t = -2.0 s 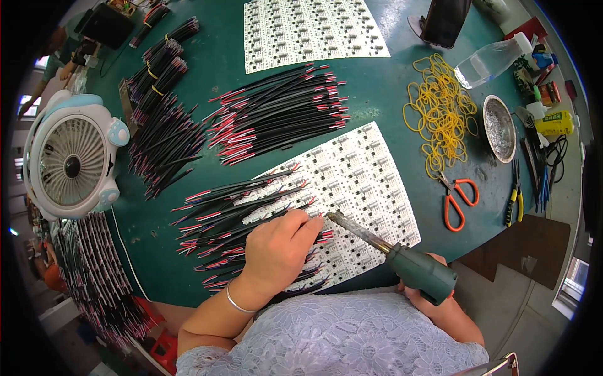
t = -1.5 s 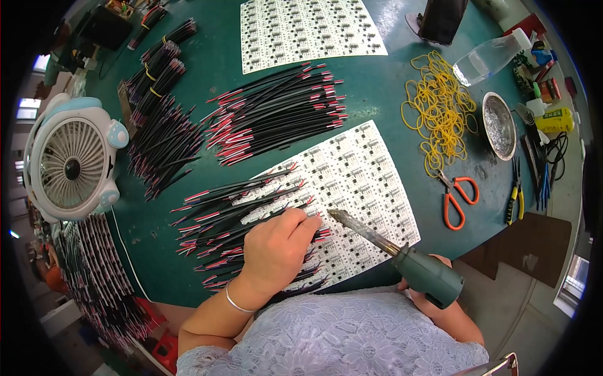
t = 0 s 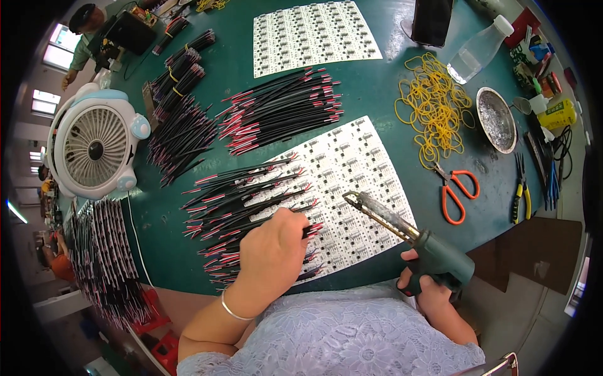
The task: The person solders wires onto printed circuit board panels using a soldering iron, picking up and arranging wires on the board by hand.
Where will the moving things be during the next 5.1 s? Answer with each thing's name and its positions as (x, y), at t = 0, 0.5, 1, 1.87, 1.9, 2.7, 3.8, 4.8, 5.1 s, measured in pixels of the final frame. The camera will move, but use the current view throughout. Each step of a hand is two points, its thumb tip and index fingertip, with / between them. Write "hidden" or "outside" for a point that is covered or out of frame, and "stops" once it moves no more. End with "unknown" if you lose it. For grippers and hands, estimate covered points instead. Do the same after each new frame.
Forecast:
green soldering gun: (426, 246) (411, 263) (410, 261) (408, 265) (410, 264) (403, 262) (401, 269) (448, 214) (448, 212)
handful of black wires with red and white tips: (306, 231) (319, 233) (319, 244) (322, 237) (322, 237) (321, 239) (321, 239) (320, 250) (327, 251)
left hand: (302, 237)/(304, 222) (305, 232)/(316, 223) (310, 238)/(320, 226) (309, 236)/(320, 223) (308, 236)/(320, 223) (308, 236)/(321, 225) (313, 234)/(322, 226) (310, 248)/(318, 235) (310, 251)/(324, 237)
right hand: (420, 277)/(417, 242) (403, 286)/(400, 274) (405, 285)/(401, 278) (400, 290)/(398, 280) (401, 290)/(399, 281) (400, 288)/(401, 276) (400, 295)/(399, 281) (439, 255)/(439, 219) (439, 252)/(437, 220)

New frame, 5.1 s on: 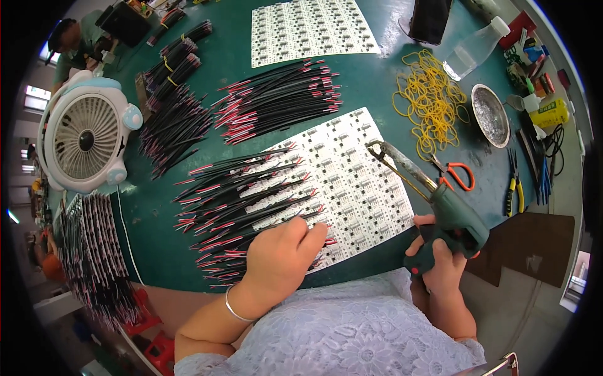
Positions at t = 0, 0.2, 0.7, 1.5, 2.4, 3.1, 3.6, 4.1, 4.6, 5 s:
green soldering gun: (445, 202) (444, 202) (458, 237) (401, 270) (401, 271) (411, 276) (400, 275) (435, 264) (422, 275) (412, 274)
left hand: (307, 243)/(321, 229) (312, 242)/(321, 229) (316, 241)/(322, 232) (313, 239)/(325, 229) (317, 240)/(322, 233) (307, 240)/(321, 230) (315, 241)/(323, 231) (314, 245)/(326, 233) (314, 256)/(325, 248) (315, 251)/(328, 244)
right hand: (437, 242)/(434, 211) (437, 239)/(434, 209) (440, 266)/(433, 230) (392, 287)/(398, 280) (394, 289)/(395, 281) (401, 291)/(398, 286) (394, 294)/(394, 286) (422, 288)/(417, 264) (416, 293)/(412, 285) (404, 293)/(403, 285)

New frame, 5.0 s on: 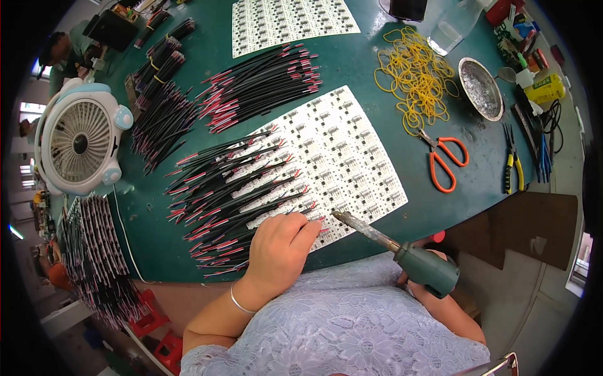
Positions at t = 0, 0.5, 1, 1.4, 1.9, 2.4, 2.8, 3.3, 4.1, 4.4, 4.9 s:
green soldering gun: (408, 257) (399, 255) (414, 259) (402, 258) (417, 261) (401, 263) (398, 264) (445, 241) (407, 267) (402, 266) (415, 267)
handful of black wires with red and white tips: (318, 232) (316, 230) (318, 235) (319, 236) (320, 237) (317, 236) (317, 236) (318, 256) (319, 235) stops
left hand: (306, 236)/(317, 227) (309, 238)/(318, 227) (308, 240)/(319, 226) (308, 238)/(320, 227) (307, 239)/(321, 226) (305, 236)/(320, 229) (306, 236)/(320, 230) (308, 253)/(312, 241) (315, 247)/(325, 241) stops
right hand: (401, 277)/(400, 269) (399, 277)/(398, 266) (405, 280)/(404, 270) (397, 284)/(397, 269) (402, 285)/(401, 274) (397, 286)/(397, 275) (399, 286)/(396, 277) (434, 271)/(427, 237) (404, 292)/(402, 279) (402, 292)/(399, 280) (406, 288)/(406, 278)

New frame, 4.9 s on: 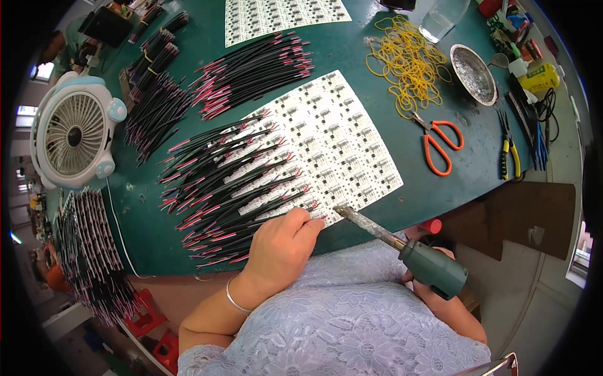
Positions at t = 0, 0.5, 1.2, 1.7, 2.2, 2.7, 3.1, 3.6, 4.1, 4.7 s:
green soldering gun: (414, 254) (403, 256) (410, 259) (403, 260) (450, 150) (424, 134) (436, 128) (439, 125) (449, 125) (450, 117)
white circuit board panel with attached wires: (308, 153) (308, 153) (308, 153) (308, 153) (306, 152) (298, 160) (305, 167) stops
handful of black wires with blue and red tips: hidden hidden hidden hidden hidden hidden (153, 115) (158, 115) (123, 133) (148, 112)
left hand: (313, 231)/(321, 226) (314, 231)/(320, 226) (312, 229)/(318, 227) (311, 230)/(318, 227) (308, 228)/(318, 224) (314, 237)/(321, 229) (167, 126)/(169, 101) (174, 118)/(172, 108) (131, 126)/(130, 118) (164, 104)/(159, 90)
right hand: (405, 276)/(405, 265) (403, 281)/(400, 267) (404, 278)/(405, 268) (401, 281)/(400, 271) (454, 179)/(436, 153) (426, 163)/(410, 140) (440, 153)/(425, 135) (446, 148)/(429, 133) (456, 150)/(437, 134) (457, 144)/(436, 121)

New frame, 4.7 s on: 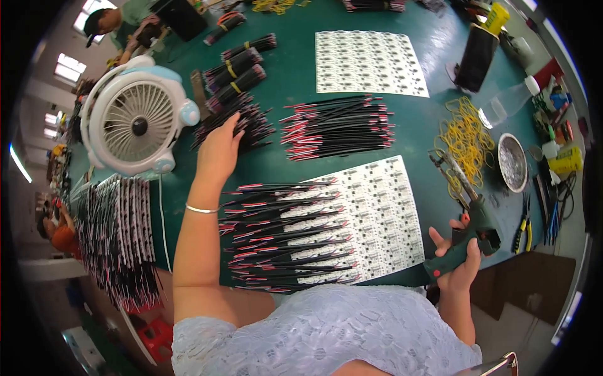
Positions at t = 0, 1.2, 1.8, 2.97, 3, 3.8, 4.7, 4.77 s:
green soldering gun: (477, 216) (474, 201) (418, 227) (431, 220) (433, 218) (404, 227) (434, 230) (430, 233)
handful of black wires with blue and red tips: (221, 134) (305, 191) (311, 185) (311, 184) (311, 184) (312, 184) (309, 203) (312, 203)
left hand: (239, 133)/(236, 117) (319, 190)/(332, 177) (328, 191)/(337, 181) (329, 190)/(334, 181) (329, 190)/(334, 181) (329, 192)/(337, 184) (323, 204)/(333, 194) (325, 206)/(336, 195)
right hand: (475, 240)/(466, 216) (471, 233)/(460, 207) (408, 252)/(407, 242) (418, 250)/(417, 237) (422, 247)/(419, 235) (404, 259)/(407, 236) (428, 257)/(427, 233) (423, 259)/(422, 238)

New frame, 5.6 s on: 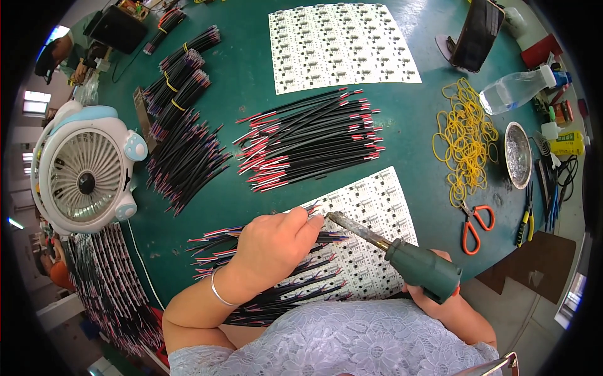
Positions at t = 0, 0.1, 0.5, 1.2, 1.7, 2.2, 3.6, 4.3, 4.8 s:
green soldering gun: (402, 255) (400, 256) (415, 255) (400, 258) (457, 235) (432, 262) (411, 267) (407, 269) (401, 275)
handful of black wires with blue and red tips: (285, 240) (284, 240) (285, 239) (286, 239) (283, 262) (287, 257) (293, 254) stops
left hand: (306, 232)/(316, 221) (308, 233)/(317, 222) (306, 234)/(318, 220) (307, 238)/(319, 224) (309, 255)/(319, 235) (310, 252)/(321, 240) (314, 251)/(320, 238) (314, 256)/(326, 244) (315, 256)/(323, 242)
right hand: (410, 279)/(406, 259) (410, 280)/(406, 260) (408, 287)/(406, 274) (408, 289)/(401, 276) (452, 272)/(445, 232) (426, 294)/(425, 264) (410, 294)/(410, 277) (410, 293)/(413, 276) (405, 301)/(409, 277)

